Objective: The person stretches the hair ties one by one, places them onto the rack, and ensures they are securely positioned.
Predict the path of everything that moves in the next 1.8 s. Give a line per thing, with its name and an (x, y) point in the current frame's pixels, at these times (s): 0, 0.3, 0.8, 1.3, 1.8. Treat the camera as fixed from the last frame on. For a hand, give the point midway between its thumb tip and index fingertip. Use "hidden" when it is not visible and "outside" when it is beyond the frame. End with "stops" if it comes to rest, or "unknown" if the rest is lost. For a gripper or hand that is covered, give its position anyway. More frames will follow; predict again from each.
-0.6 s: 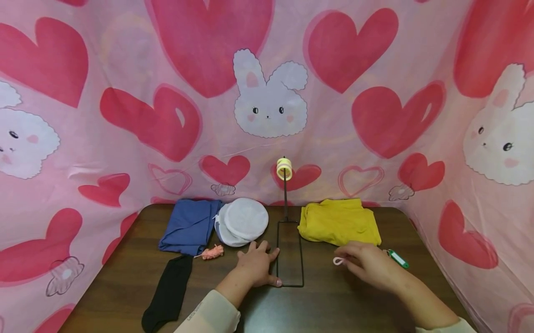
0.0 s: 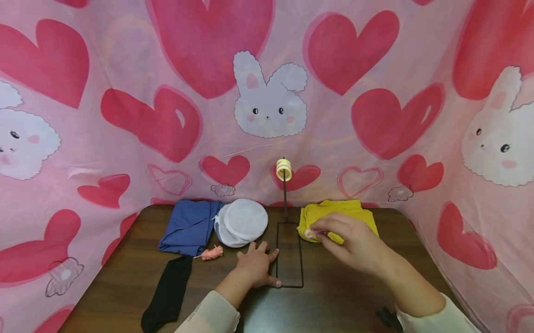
pink hair tie: (311, 234) (297, 225) (287, 212) (284, 181) (283, 174)
right hand: (314, 238) (302, 230) (291, 216) (288, 188) (291, 177)

